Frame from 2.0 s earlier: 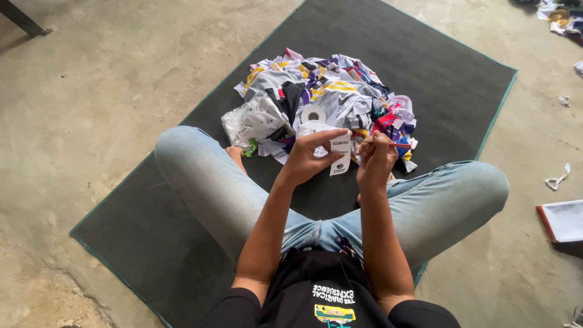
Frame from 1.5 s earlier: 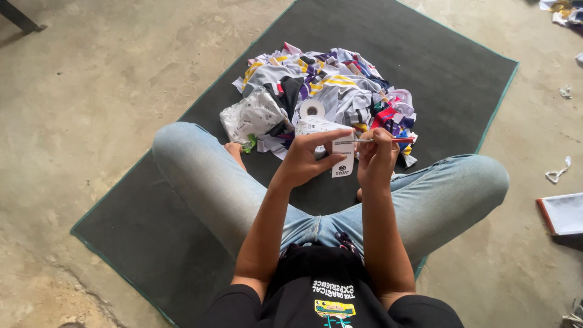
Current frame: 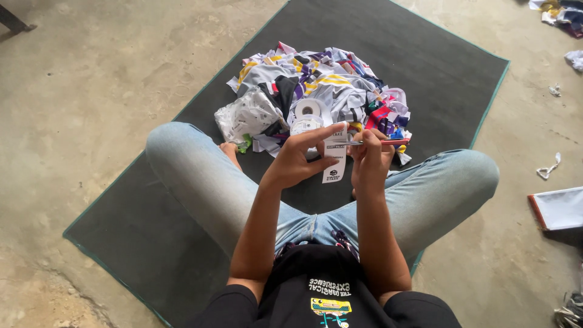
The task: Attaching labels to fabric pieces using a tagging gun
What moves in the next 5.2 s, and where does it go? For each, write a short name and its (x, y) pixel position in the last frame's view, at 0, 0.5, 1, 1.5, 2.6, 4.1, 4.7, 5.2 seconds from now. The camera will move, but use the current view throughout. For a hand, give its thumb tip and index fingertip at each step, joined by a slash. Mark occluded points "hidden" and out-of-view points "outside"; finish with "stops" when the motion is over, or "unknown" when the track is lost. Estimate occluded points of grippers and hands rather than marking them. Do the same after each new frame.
right hand: (366, 130)/(362, 150) (368, 127)/(363, 149) (363, 128)/(358, 150) (361, 128)/(356, 150) (360, 130)/(355, 151) (354, 131)/(349, 148) stops

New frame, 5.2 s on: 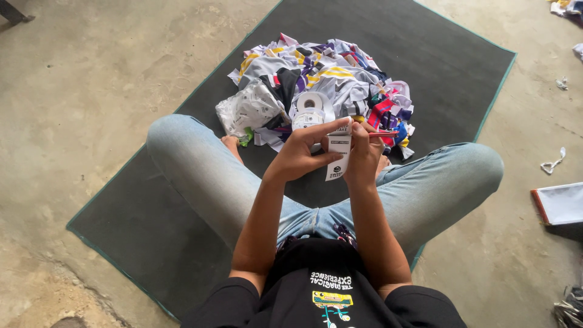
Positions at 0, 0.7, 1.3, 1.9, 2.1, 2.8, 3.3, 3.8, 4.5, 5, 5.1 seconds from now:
red thread snips: (373, 134) (376, 130) (361, 125) (368, 122) (382, 117) (459, 86) (458, 77) (437, 72) (436, 104) (389, 119) (370, 123)
long white label strip: (341, 129) (329, 119) (337, 123) (348, 125) (352, 129) (391, 92) (394, 85) (384, 81) (378, 102) (349, 129) (343, 135)
cut white label: hidden (332, 149) (332, 155) (329, 156) (319, 160) (312, 153) (306, 119) hidden hidden hidden hidden
round white tub of labels: (309, 122) (309, 122) (309, 122) (309, 122) (309, 122) (309, 122) (309, 122) (308, 125) (306, 136) (311, 143) (311, 143)
left hand: (341, 159)/(347, 118) (333, 143)/(334, 104) (334, 153)/(341, 117) (331, 151)/(325, 104) (319, 153)/(315, 123) (308, 144)/(305, 150) (309, 122)/(304, 125) (298, 142)/(298, 146) (304, 160)/(300, 161) (336, 141)/(340, 151) (328, 138)/(334, 143)
right hand: (354, 123)/(354, 140) (380, 119)/(365, 134) (363, 116)/(350, 134) (375, 111)/(362, 127) (387, 103)/(373, 118) (469, 71)/(452, 85) (465, 66)/(445, 76) (443, 59)/(420, 76) (439, 89)/(417, 106) (389, 108)/(374, 120) (367, 111)/(361, 124)

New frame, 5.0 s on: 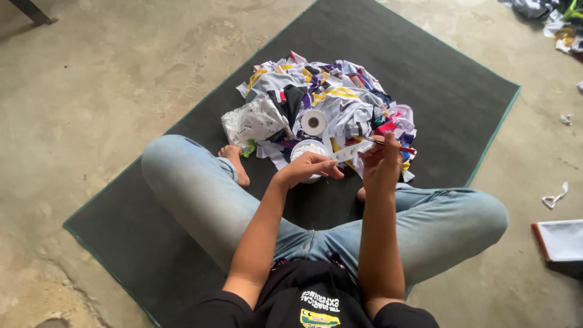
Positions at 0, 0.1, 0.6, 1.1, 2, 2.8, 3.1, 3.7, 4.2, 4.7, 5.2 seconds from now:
red thread snips: (390, 145) (371, 146) (359, 154) (361, 157) (354, 155) (345, 161) (341, 162) (342, 164) (373, 156) stops
long white label strip: (351, 151) (345, 155) (335, 165) (334, 168) (326, 148) (314, 145) (311, 144) (311, 145) (311, 133) (328, 152) (331, 156)
left hand: (337, 161)/(340, 171) (329, 157)/(335, 163) (329, 152)/(333, 152) (334, 156)/(339, 148) (319, 137)/(322, 131) (306, 131)/(298, 116) (305, 132)/(297, 115) (307, 134)/(300, 117) (312, 137)/(306, 118) (331, 157)/(332, 133) (331, 163)/(336, 137)
right hand: (391, 134)/(375, 144) (369, 134)/(362, 147) (351, 141)/(346, 156) (351, 143)/(346, 156) (342, 146)/(337, 153) (324, 162)/(327, 169) (318, 166)/(323, 176) (321, 164)/(324, 175) (364, 144)/(354, 152) stops

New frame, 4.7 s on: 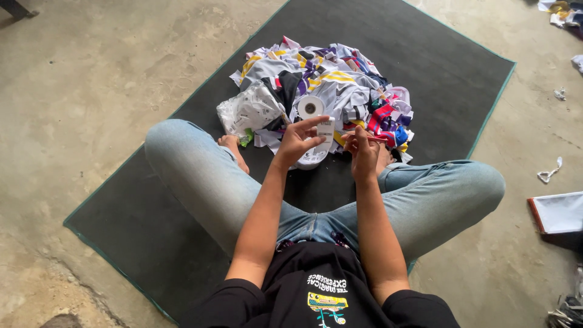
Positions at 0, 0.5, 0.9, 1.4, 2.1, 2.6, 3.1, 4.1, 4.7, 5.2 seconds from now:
red thread snips: (369, 138) (367, 138) (367, 138) (430, 86) (422, 126) (418, 118) (399, 115) (391, 113) stops
long white label strip: (325, 135) (328, 139) (328, 142) (349, 81) (354, 148) (345, 136) (348, 132) stops
left hand: (329, 140)/(329, 115) (329, 146)/(333, 119) (331, 142)/(336, 121) (351, 76)/(355, 48) (358, 126)/(363, 95) (352, 127)/(358, 93) (355, 130)/(361, 93) (353, 132)/(358, 94) stops
right hand: (359, 126)/(349, 135) (357, 127)/(348, 134) (358, 127)/(349, 134) (437, 71)/(411, 86) (415, 113)/(395, 124) (412, 105)/(396, 120) (386, 102)/(369, 115) (375, 103)/(361, 112) (375, 104)/(361, 116) (379, 103)/(364, 118)

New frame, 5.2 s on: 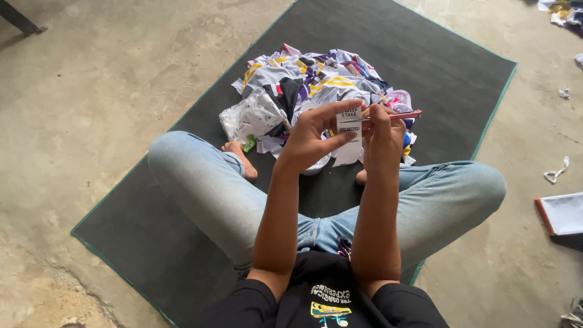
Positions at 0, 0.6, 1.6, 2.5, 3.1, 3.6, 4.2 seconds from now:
red thread snips: (390, 117) (389, 116) (386, 117) (382, 118) (379, 118) (378, 119) (406, 123)
right hand: (376, 106)/(362, 122) (373, 104)/(361, 122) (369, 108)/(356, 115) (367, 111)/(354, 109) (363, 108)/(351, 107) (361, 108)/(349, 115) (399, 115)/(385, 123)

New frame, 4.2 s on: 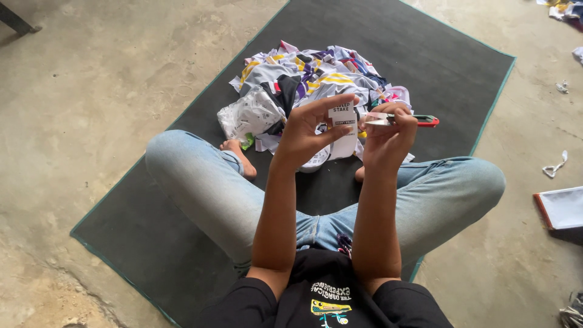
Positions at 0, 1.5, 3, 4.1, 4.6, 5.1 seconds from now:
red thread snips: (405, 119) (350, 143) (348, 144) (350, 94) (340, 102) (346, 101)
long white label strip: (343, 137) (333, 147) (339, 151) (324, 104) (317, 107) (323, 123)
cut white label: (343, 109) (308, 149) (306, 146) hidden hidden hidden
left hand: (350, 131)/(353, 91) (314, 149)/(308, 143) (312, 144)/(308, 142) (322, 105)/(320, 105) (328, 120)/(320, 99) (323, 117)/(323, 117)
right hand: (399, 112)/(384, 120) (335, 147)/(337, 147) (337, 150)/(340, 147) (332, 92)/(331, 83) (315, 111)/(316, 92) (323, 113)/(324, 99)

